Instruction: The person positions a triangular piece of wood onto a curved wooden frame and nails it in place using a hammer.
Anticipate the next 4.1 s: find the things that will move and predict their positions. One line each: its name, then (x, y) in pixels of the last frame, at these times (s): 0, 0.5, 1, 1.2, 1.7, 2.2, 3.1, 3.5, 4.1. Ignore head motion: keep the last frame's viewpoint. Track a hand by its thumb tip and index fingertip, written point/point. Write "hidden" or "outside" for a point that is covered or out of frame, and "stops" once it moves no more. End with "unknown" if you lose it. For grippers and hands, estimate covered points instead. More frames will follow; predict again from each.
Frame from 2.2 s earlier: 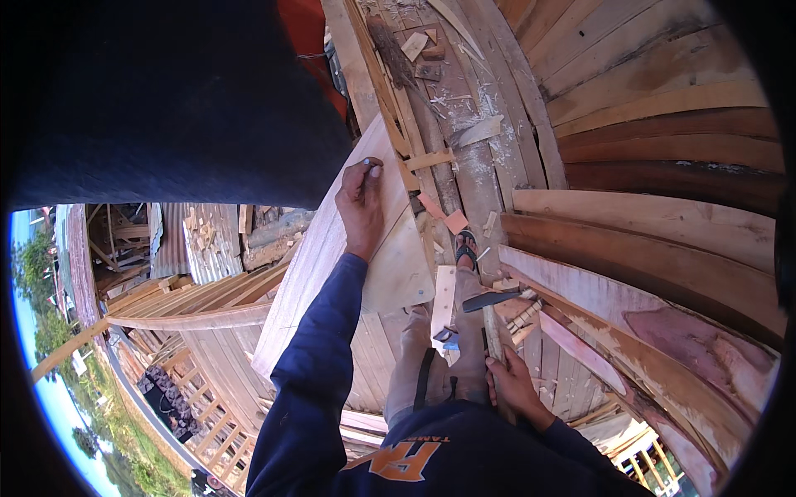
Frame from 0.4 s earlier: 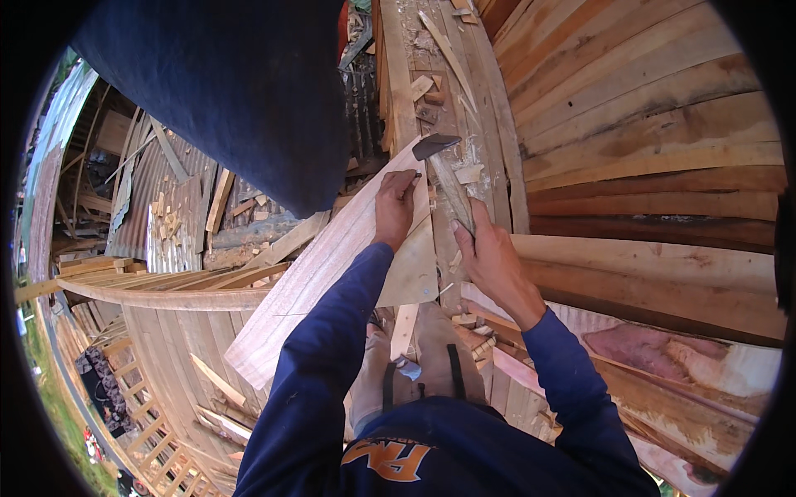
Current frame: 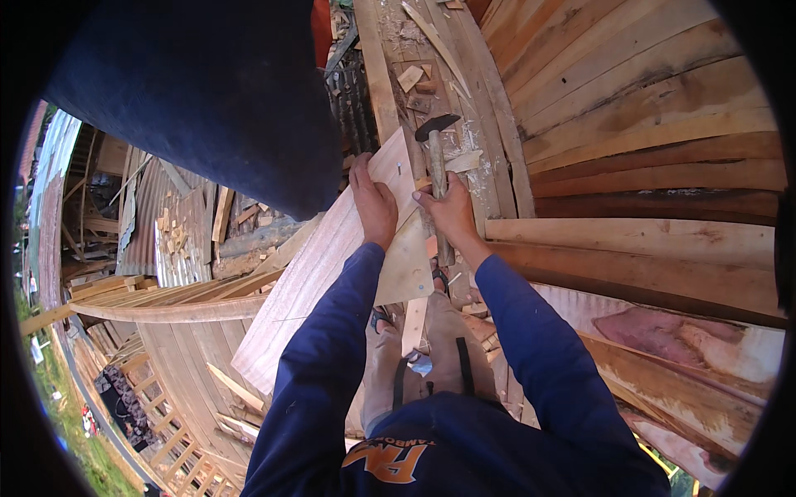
hammer with wooden handle: (437, 162) (433, 164) (433, 161) (453, 164) (492, 220) (463, 213) (441, 174) (432, 189) (444, 189)
pinkish angle-cut wooden board: (326, 255) (317, 265) (315, 267) (316, 267) (347, 218) (321, 244) (318, 266) stops
left hand: (374, 186)/(368, 154) (380, 196)/(340, 178) (417, 228)/(355, 175) (412, 227)/(353, 176) (386, 236)/(335, 180) (402, 228)/(351, 176) (418, 224)/(368, 173) stops
right hand: (417, 194)/(434, 183) (408, 192)/(425, 179) (421, 185)/(432, 173) (449, 196)/(455, 181) (489, 249)/(490, 235) (470, 251)/(475, 230) (451, 206)/(466, 182) (446, 221)/(452, 199) (452, 220)/(464, 204)

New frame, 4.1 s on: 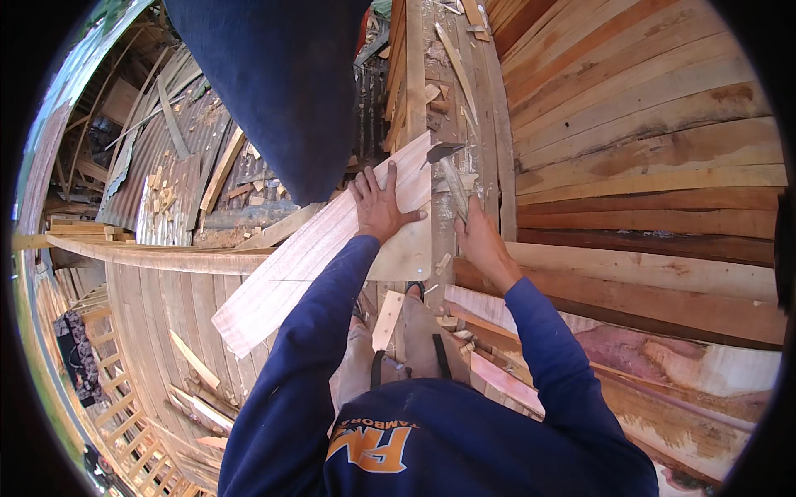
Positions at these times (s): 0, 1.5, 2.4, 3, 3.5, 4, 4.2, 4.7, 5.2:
hammer with wooden handle: (455, 186) (660, 74) (719, 91) (444, 181) (451, 201) (502, 163) (460, 173) (444, 185) (447, 188)
right hand: (458, 213)/(469, 202) (572, 91)/(574, 80) (673, 87)/(670, 56) (454, 209)/(464, 198) (447, 214)/(455, 206) (488, 198)/(498, 178) (458, 219)/(465, 202) (453, 218)/(458, 201) (453, 233)/(460, 209)

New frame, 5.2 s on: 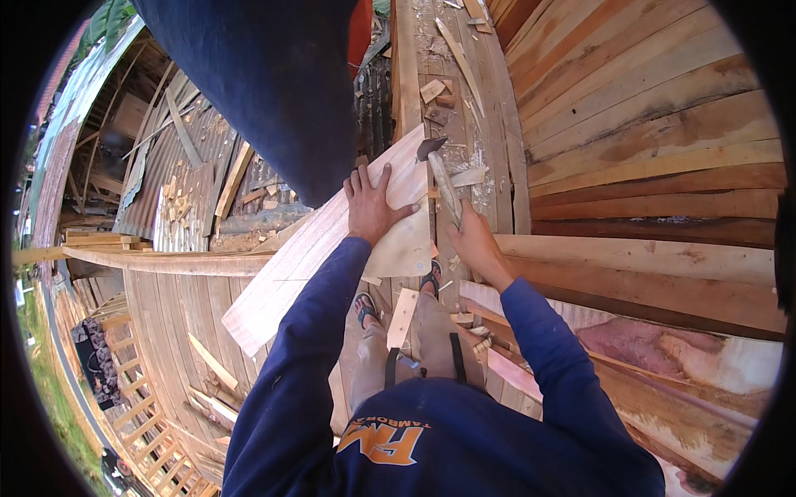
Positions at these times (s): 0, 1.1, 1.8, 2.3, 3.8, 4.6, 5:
hammer with wooden handle: (444, 184) (443, 156) (500, 231) (469, 233) (432, 266) (421, 253) (475, 262)
pinkish angle-cut wooden board: (321, 240) (313, 245) (331, 219) (335, 217) (319, 254) (327, 236) (326, 235)
left hand: (414, 214)/(387, 171) (405, 217)/(378, 176) (373, 159)/(363, 165) (373, 157)/(364, 168) (354, 288)/(343, 233) (386, 287)/(376, 232) (385, 288)/(377, 233)
right hand: (452, 229)/(459, 205) (445, 207)/(456, 183) (490, 261)/(490, 256) (466, 257)/(461, 256) (439, 297)/(447, 287) (427, 284)/(438, 273) (468, 282)/(460, 288)

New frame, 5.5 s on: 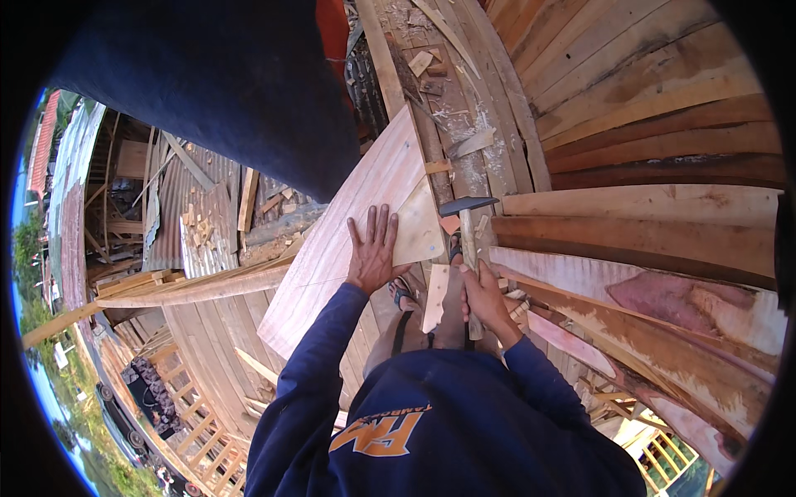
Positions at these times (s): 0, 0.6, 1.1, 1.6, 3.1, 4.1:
hammer with wooden handle: (469, 242) (445, 176) (447, 155) (497, 91) (644, 82) (447, 164)
right hand: (463, 267)/(463, 270) (446, 220)/(460, 204) (452, 185)/(461, 175) (453, 149)/(461, 132) (470, 111)/(476, 105) (460, 194)/(463, 167)

